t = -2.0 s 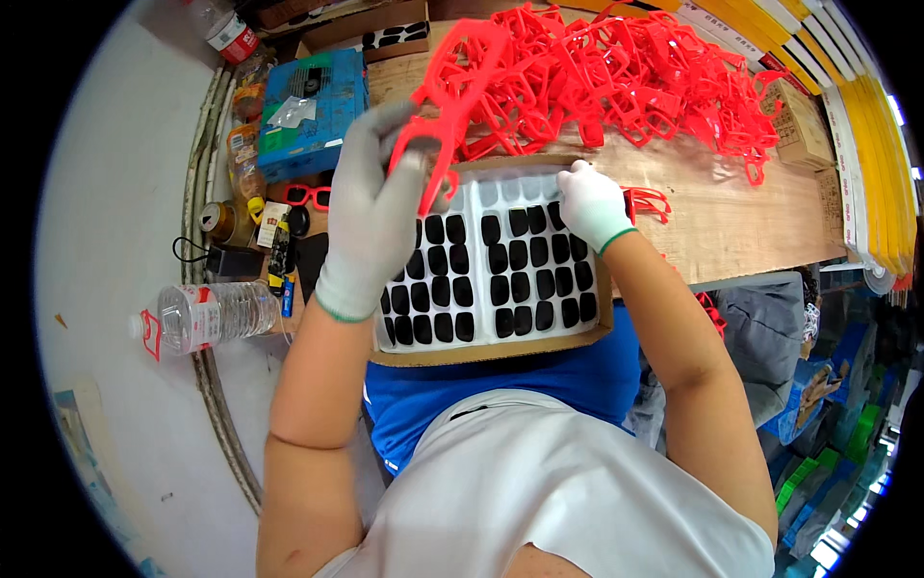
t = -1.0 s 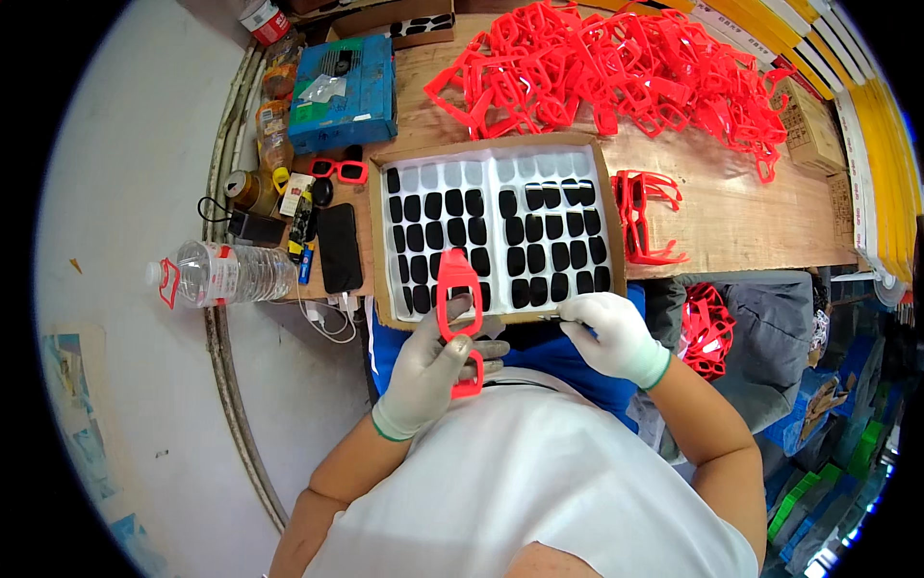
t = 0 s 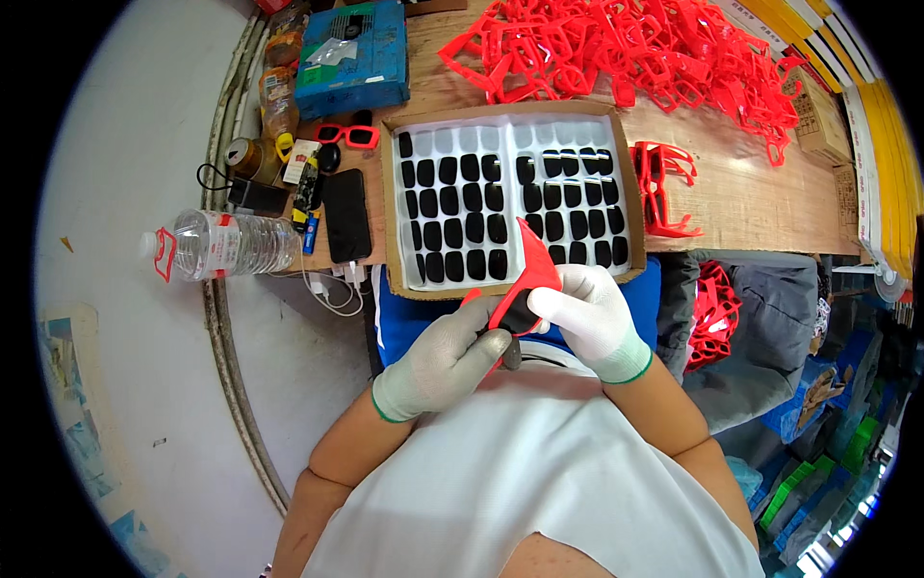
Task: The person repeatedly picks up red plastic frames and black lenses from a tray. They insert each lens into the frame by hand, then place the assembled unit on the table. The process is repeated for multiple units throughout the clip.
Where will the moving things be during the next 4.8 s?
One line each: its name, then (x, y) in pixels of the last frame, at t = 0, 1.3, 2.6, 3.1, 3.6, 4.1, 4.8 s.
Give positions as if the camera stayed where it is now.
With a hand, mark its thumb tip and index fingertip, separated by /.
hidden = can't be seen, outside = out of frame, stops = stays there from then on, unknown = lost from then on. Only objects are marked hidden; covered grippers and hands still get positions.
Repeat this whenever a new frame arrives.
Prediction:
red plastic glasses frame: (514, 296) (493, 296) (500, 304) (511, 303) (509, 297) (511, 286) (542, 249)
black lens: (520, 311) (500, 307) (496, 319) (512, 313) (510, 308) (511, 300) (546, 258)
left hand: (500, 339)/(522, 315) (485, 323)/(490, 307) (473, 326)/(484, 327) (491, 329)/(501, 326) (497, 325)/(499, 310) (505, 313)/(502, 300) (533, 280)/(523, 263)
right hand: (534, 300)/(520, 303) (514, 302)/(509, 309) (521, 312)/(491, 307) (538, 299)/(508, 297) (528, 314)/(510, 303) (524, 306)/(517, 301) (557, 264)/(578, 238)

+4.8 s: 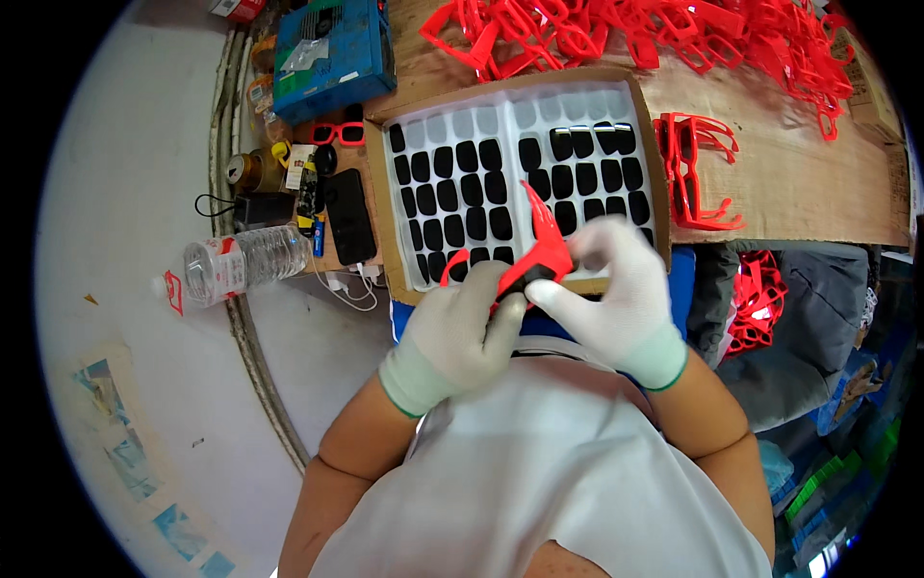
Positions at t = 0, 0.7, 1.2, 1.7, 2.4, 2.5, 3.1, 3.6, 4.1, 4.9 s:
red plastic glasses frame: (527, 269) (567, 251) (551, 290) (589, 281) (515, 303) (513, 302) (528, 292) (514, 305) (498, 322) (508, 309)
black lens: (531, 279) (601, 291) (584, 328) (593, 330) (535, 371) (533, 365) hidden hidden hidden hidden
black lens: (397, 137) hidden hidden (400, 143) (506, 314) (508, 316) (522, 295) (516, 320) (498, 339) (509, 320)
left hand: (517, 304)/(508, 282) (398, 144)/(390, 136) (398, 137)/(394, 130) (404, 149)/(396, 141) (475, 313)/(498, 287) (486, 314)/(501, 292) (509, 290)/(512, 282) (500, 323)/(512, 309) (480, 346)/(493, 333) (494, 321)/(503, 316)
right hand: (542, 289)/(570, 256) (627, 297)/(596, 297) (603, 335)/(580, 326) (598, 348)/(580, 282) (529, 343)/(510, 332) (531, 341)/(514, 334) (535, 319)/(523, 315) (533, 340)/(512, 328) (519, 366)/(508, 356) (525, 342)/(510, 318)

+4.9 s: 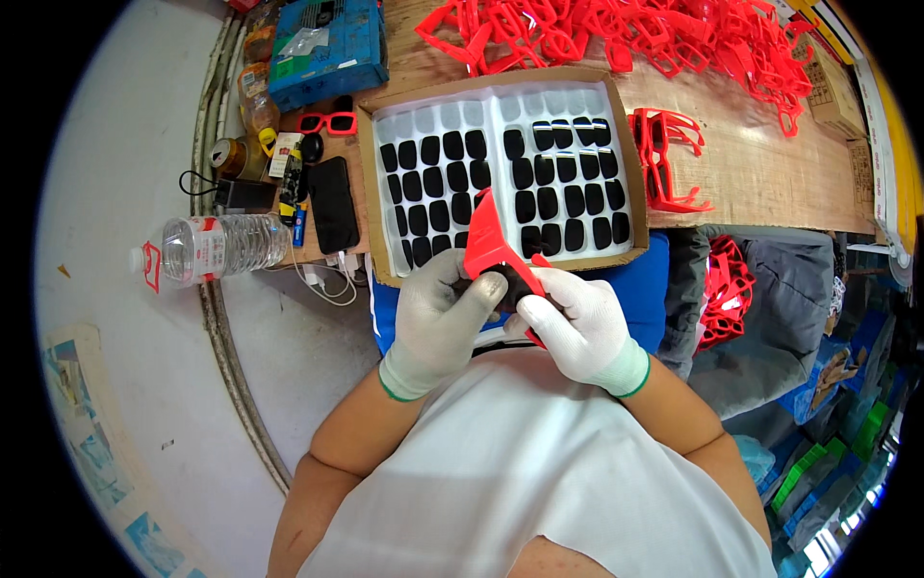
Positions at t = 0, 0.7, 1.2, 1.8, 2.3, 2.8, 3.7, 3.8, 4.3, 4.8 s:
red plastic glasses frame: (508, 272) (527, 276) (513, 282) (518, 285) (515, 265) (496, 260) (505, 290) (506, 288) (701, 145) (675, 158)
red plastic glasses frame: (450, 38) (450, 38) (450, 38) (450, 38) (450, 38) (450, 38) (450, 38) (450, 38) (450, 38) (390, 4)
black lens: (508, 283) (520, 280) (510, 296) (518, 300) (511, 272) (490, 265) (500, 306) (503, 302) (697, 134) (674, 140)
left hand: (495, 282)/(503, 280) (512, 287)/(518, 275) (496, 300)/(507, 284) (504, 312)/(522, 298) (504, 278)/(503, 269) (477, 268)/(484, 262) (492, 315)/(504, 260) (494, 314)/(507, 261) (416, 43)/(413, 47) (375, 8)/(385, 5)
right hand: (527, 302)/(509, 282) (539, 297)/(524, 295) (538, 316)/(514, 300) (531, 318)/(533, 344) (521, 295)/(517, 302) (507, 285)/(509, 299) (537, 348)/(493, 266) (537, 346)/(494, 264) (694, 158)/(700, 150) (679, 154)/(692, 141)

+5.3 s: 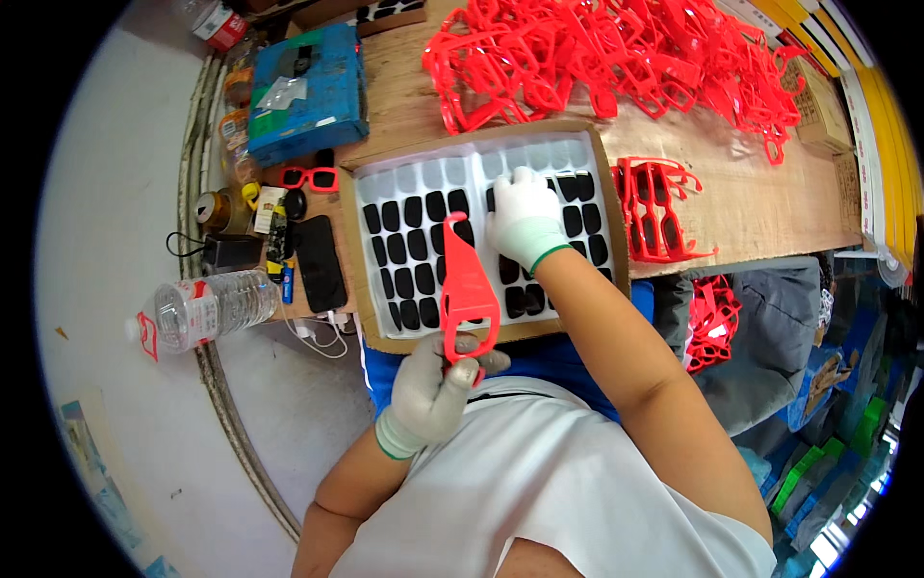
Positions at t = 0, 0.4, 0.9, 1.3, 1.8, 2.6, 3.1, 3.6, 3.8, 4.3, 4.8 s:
red plastic glasses frame: (469, 318) (445, 312) (501, 344) (511, 354) (501, 351) (486, 365) (489, 362) (490, 351) (501, 360) (498, 360) (497, 369)
black lens: (491, 199) (497, 247) (511, 357) (515, 368) (503, 366) (490, 377) (491, 374) (492, 368) (502, 377) (498, 372) (497, 383)
left hand: (466, 360)/(467, 341) (449, 349)/(454, 335) (488, 372)/(497, 356) (497, 389)/(512, 368) (485, 383)/(496, 364) (472, 395)/(482, 378) (476, 394)/(486, 381) (478, 387)/(482, 372) (482, 389)/(489, 381) (478, 388)/(490, 378) (477, 394)/(490, 387)
right hand: (499, 214)/(509, 189) (524, 302)/(530, 285) (530, 349)/(534, 320) (532, 362)/(509, 359) (524, 367)/(502, 359) (512, 374)/(489, 366) (510, 369)/(490, 365) (510, 363)/(486, 359) (525, 372)/(489, 366) (509, 366)/(490, 358) (519, 382)/(488, 363)

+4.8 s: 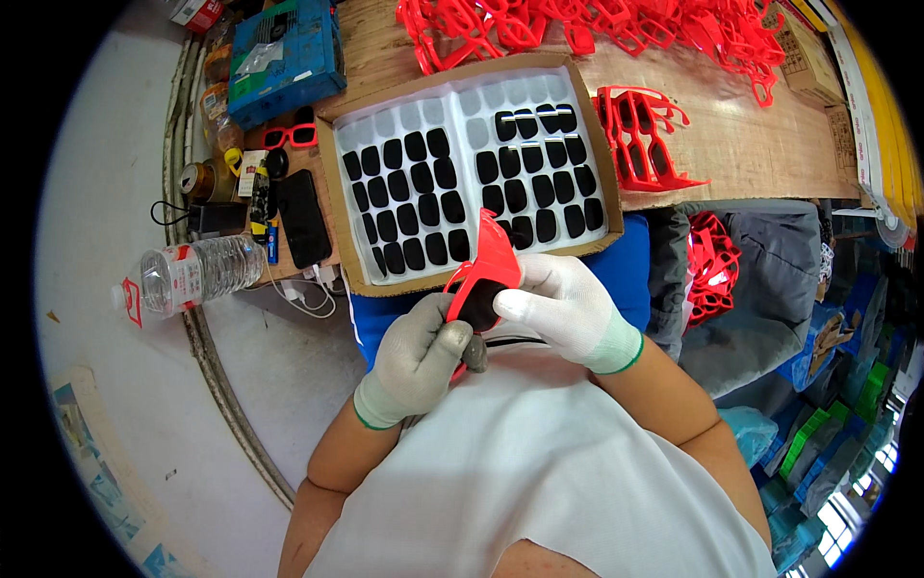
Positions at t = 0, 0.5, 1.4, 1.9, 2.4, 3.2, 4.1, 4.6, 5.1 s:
left hand: (460, 321)/(476, 317) (463, 319)/(473, 317) (469, 331)/(486, 316) (463, 326)/(473, 322) (482, 327)/(475, 311) (464, 308)/(481, 303) (482, 321)/(475, 309) (463, 337)/(475, 323) (476, 327)/(478, 303)
right hand: (503, 299)/(470, 284) (493, 296)/(469, 291) (516, 297)/(480, 289) (508, 309)/(478, 297) (502, 304)/(491, 297) (505, 305)/(482, 293) (500, 311)/(502, 306) (496, 322)/(474, 308) (497, 307)/(483, 300)

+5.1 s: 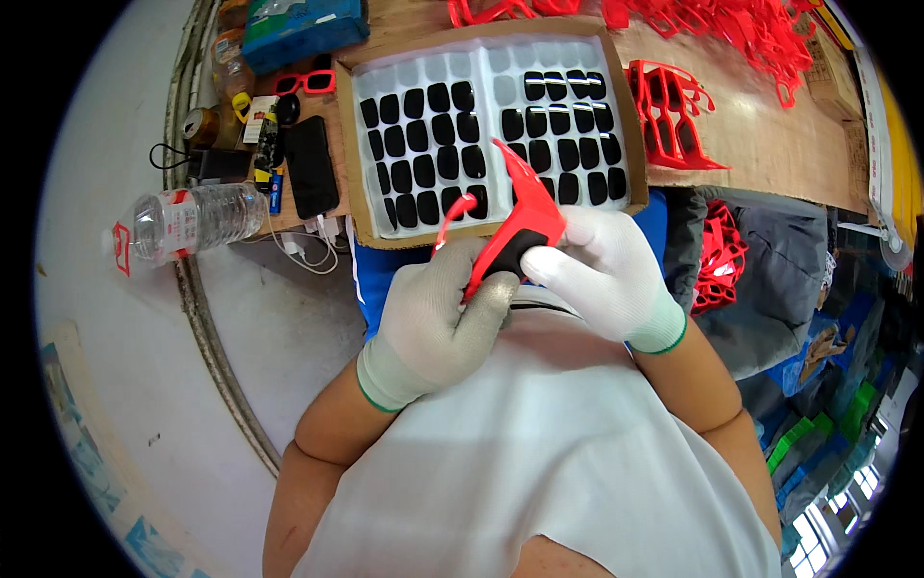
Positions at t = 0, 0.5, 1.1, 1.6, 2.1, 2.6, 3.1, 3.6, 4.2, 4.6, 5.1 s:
red plastic glasses frame: (511, 238) (510, 220) (507, 215) (526, 193) (470, 250) (488, 240) (499, 232) (480, 156) (521, 166) (602, 139) (605, 185)
black lens: (515, 253) (517, 236) (511, 223) (523, 197) (458, 200) (490, 205) (505, 220) (474, 181) (551, 216) (600, 189) (618, 225)
black lens: (462, 95) (462, 95) (462, 95) (462, 95) (462, 95) (462, 95) (462, 95) (462, 95) (462, 95) (462, 95) (501, 176)
left hand: (504, 280)/(506, 255) (502, 252)/(493, 240) (499, 257)/(491, 227) (508, 244)/(490, 177) (460, 203)/(479, 203) (494, 229)/(502, 204) (489, 229)/(484, 219) (462, 226)/(462, 194) (455, 235)/(462, 219) (464, 110)/(437, 92) (500, 155)/(489, 141)
right hand: (530, 259)/(513, 252) (526, 241)/(517, 242) (529, 227)/(513, 226) (531, 233)/(519, 218) (528, 227)/(515, 185) (514, 222)/(494, 195) (507, 237)/(527, 242) (536, 204)/(525, 153) (570, 213)/(531, 216) (610, 201)/(590, 144) (605, 221)/(595, 141)

